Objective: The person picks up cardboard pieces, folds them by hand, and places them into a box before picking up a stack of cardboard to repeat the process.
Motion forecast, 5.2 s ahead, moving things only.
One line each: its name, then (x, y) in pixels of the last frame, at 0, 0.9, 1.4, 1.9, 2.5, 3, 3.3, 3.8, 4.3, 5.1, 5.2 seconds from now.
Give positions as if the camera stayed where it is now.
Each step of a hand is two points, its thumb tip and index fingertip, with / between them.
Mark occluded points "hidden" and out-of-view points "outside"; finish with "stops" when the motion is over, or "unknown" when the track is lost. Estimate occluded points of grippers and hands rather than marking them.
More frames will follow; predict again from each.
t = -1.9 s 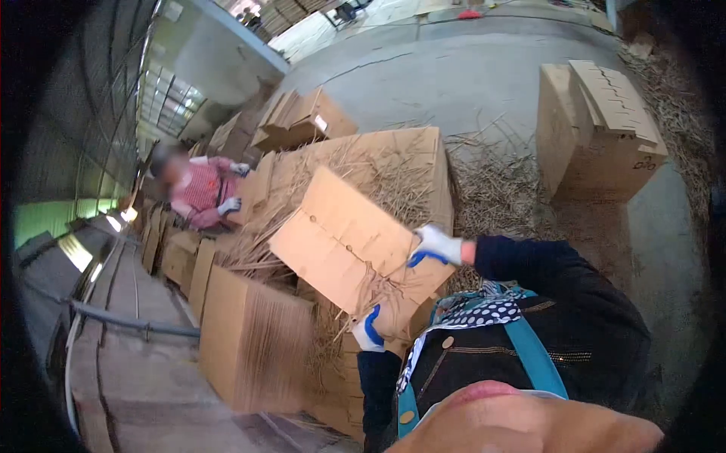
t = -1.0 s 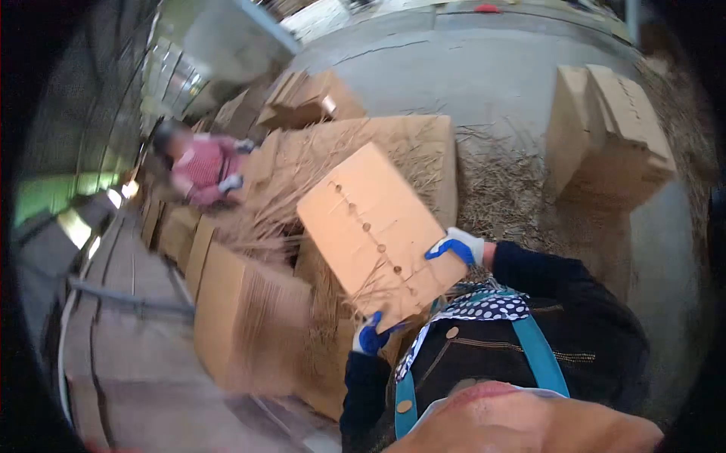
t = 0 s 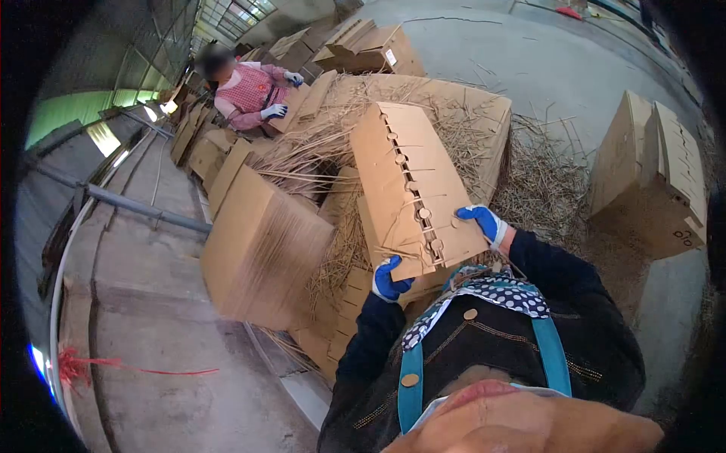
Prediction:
stack of slotted cardboard sheets: (414, 190) (397, 201) (393, 209) (398, 201) (384, 216) (403, 219) (401, 209) (401, 195) (396, 204) (404, 226) (414, 221)
left hand: (392, 263)/(403, 258) (394, 256)/(383, 244) (353, 247)/(335, 236) (367, 219)/(352, 206) (359, 251)/(339, 232) (324, 237)/(324, 224) (344, 235)/(331, 222) (358, 224)/(340, 210) (331, 227)/(291, 205) (369, 230)/(342, 217) (349, 226)/(322, 215)
right hand: (460, 214)/(445, 213) (440, 224)/(440, 201) (443, 216)/(439, 190) (419, 191)/(421, 172) (422, 214)/(421, 180) (444, 217)/(427, 199) (439, 209)/(428, 189) (420, 184)/(442, 107) (417, 172)/(396, 138) (463, 203)/(450, 171) (472, 190)/(460, 151)

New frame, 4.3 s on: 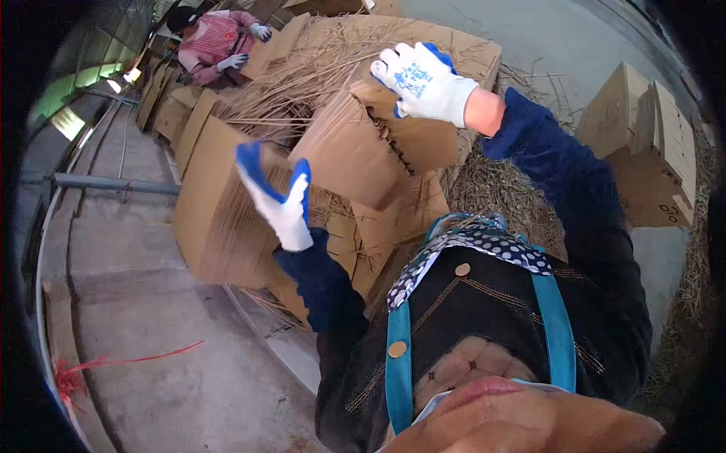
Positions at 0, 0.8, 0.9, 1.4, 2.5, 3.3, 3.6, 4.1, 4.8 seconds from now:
stack of slotted cardboard sheets: (380, 142) (403, 161) (414, 155) (395, 168) (397, 187) (440, 177) stops
single slotted cardboard divider: (346, 243) (346, 243) (346, 243) (346, 243) (346, 243) (328, 275) (293, 233) (392, 178) (439, 164)
left hand: (308, 168)/(262, 146) (351, 169)/(320, 156) (328, 166)/(297, 156) (340, 128)/(313, 102) (356, 224)/(341, 228) (296, 288)/(287, 280) (271, 256)/(271, 251) (324, 203)/(329, 202) (358, 196)/(359, 193)
right hand: (404, 106)/(382, 69) (457, 141)/(443, 106) (467, 127)/(455, 85) (399, 106)/(386, 79) (443, 177)/(438, 176) (496, 151)/(486, 150) (464, 147)/(456, 145) (393, 154)/(387, 158) (424, 52)/(416, 62)

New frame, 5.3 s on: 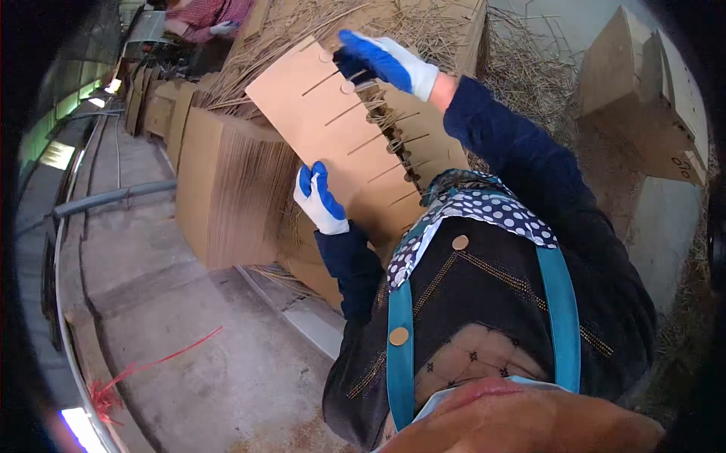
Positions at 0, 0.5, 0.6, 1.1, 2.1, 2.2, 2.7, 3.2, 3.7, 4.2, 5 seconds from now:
stack of slotted cardboard sheets: (417, 134) (417, 134) (417, 134) (417, 134) (417, 134) (417, 134) (417, 134) (417, 134) (388, 140) (376, 137) (374, 163)
single slotted cardboard divider: (338, 136) (326, 138) (321, 142) (305, 152) (508, 11) (592, 24) hidden hidden hidden hidden hidden
left hand: (320, 165)/(323, 174) (307, 166)/(313, 165) (302, 169)/(309, 169) (280, 166)/(283, 159) (356, 146)/(324, 128) (356, 159)/(335, 143) (362, 174)/(352, 156) (342, 185)/(318, 190) (364, 193)/(346, 192) (372, 181)/(347, 183) (339, 193)/(353, 187)
right hand: (350, 43)/(338, 58) (334, 78)/(333, 76) (358, 38)/(346, 49) (378, 129)/(377, 142) (586, 85)/(579, 83) (628, 97)/(624, 90) unknown

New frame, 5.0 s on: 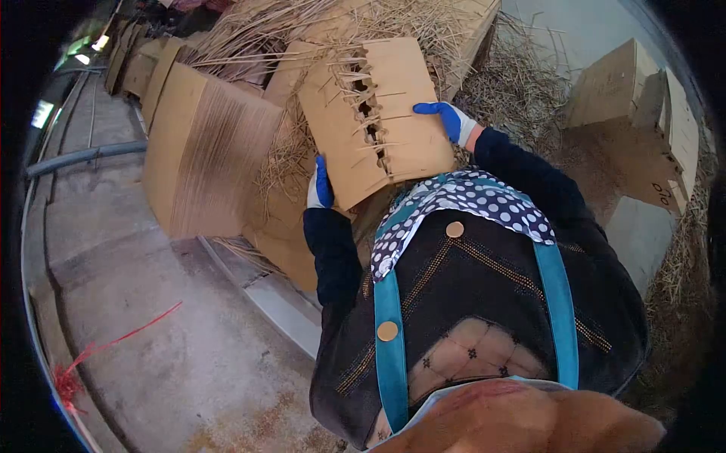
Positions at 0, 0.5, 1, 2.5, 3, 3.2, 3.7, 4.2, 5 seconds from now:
stack of slotted cardboard sheets: (372, 119) (370, 119) (369, 114) (361, 107) (353, 109) (347, 103) (340, 111) (327, 104) (341, 109)
left hand: (319, 158)/(336, 155) (323, 160)/(331, 153) (326, 158)/(332, 150) (310, 164)/(315, 150) (330, 153)/(327, 135) (308, 144)/(327, 121) (290, 157)/(319, 133) (287, 168)/(316, 143) (288, 178)/(301, 155)
right hand: (416, 109)/(403, 109) (409, 113)/(397, 115) (412, 105)/(403, 106) (417, 109)/(405, 104) (419, 103)/(408, 96) (418, 105)/(403, 93) (419, 106)/(400, 90) (418, 105)/(393, 83) (416, 103)/(406, 95)

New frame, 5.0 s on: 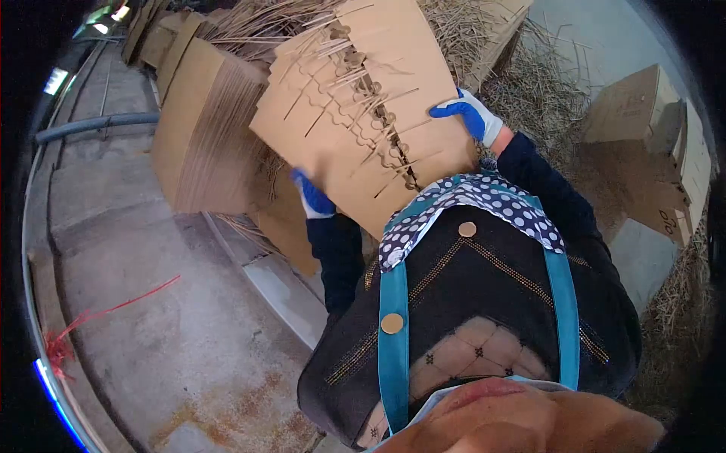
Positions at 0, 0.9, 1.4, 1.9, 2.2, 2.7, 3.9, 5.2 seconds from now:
stack of slotted cardboard sheets: (365, 113) (578, 103) (442, 91) (398, 87) (402, 99) (400, 109) (397, 113) (410, 117)
bundle of slotted cardboard dividers: hidden (273, 204) (291, 179) stops
left hand: (305, 165)/(319, 143) (273, 227)/(281, 218) (312, 152)/(301, 135) (363, 130)/(347, 101) (375, 131)/(347, 97) (380, 125)/(359, 110) (385, 126)/(365, 114) (386, 131)/(368, 108)
right hand: (435, 109)/(426, 99) (584, 108)/(577, 98) (463, 106)/(451, 102) (457, 86)/(476, 59) (448, 91)/(462, 52) (436, 91)/(430, 61) (404, 71)/(410, 70) (404, 87)/(409, 95)

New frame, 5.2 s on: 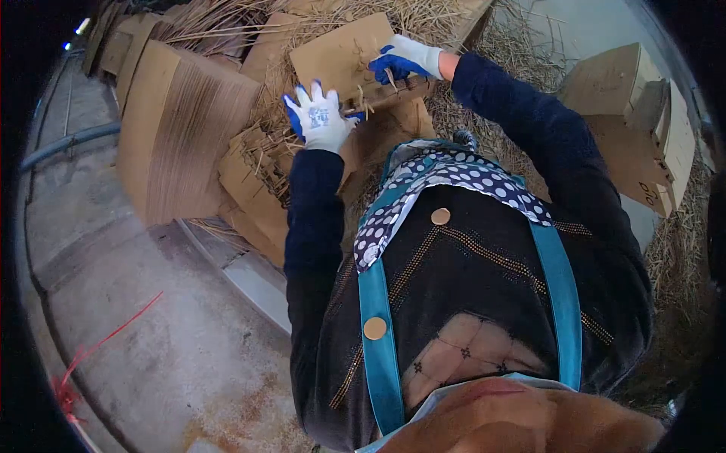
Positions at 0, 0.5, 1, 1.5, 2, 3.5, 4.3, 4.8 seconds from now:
stack of slotted cardboard sheets: (380, 96) (380, 100) (382, 102) (375, 107) (360, 116) (352, 110) (349, 122) (347, 121)
left hand: (356, 113)/(336, 90) (366, 119)/(358, 97) (365, 117)/(356, 95) (366, 98)/(361, 93) (278, 81)/(282, 56) (211, 115)/(219, 100) (299, 123)/(297, 115) (225, 124)/(233, 120)
right hand: (372, 65)/(378, 74) (380, 58)/(375, 62) (399, 70)/(391, 34) (398, 107)/(388, 89) (397, 109)/(388, 94) (360, 103)/(348, 86) (358, 101)/(347, 87) (360, 103)/(351, 91)

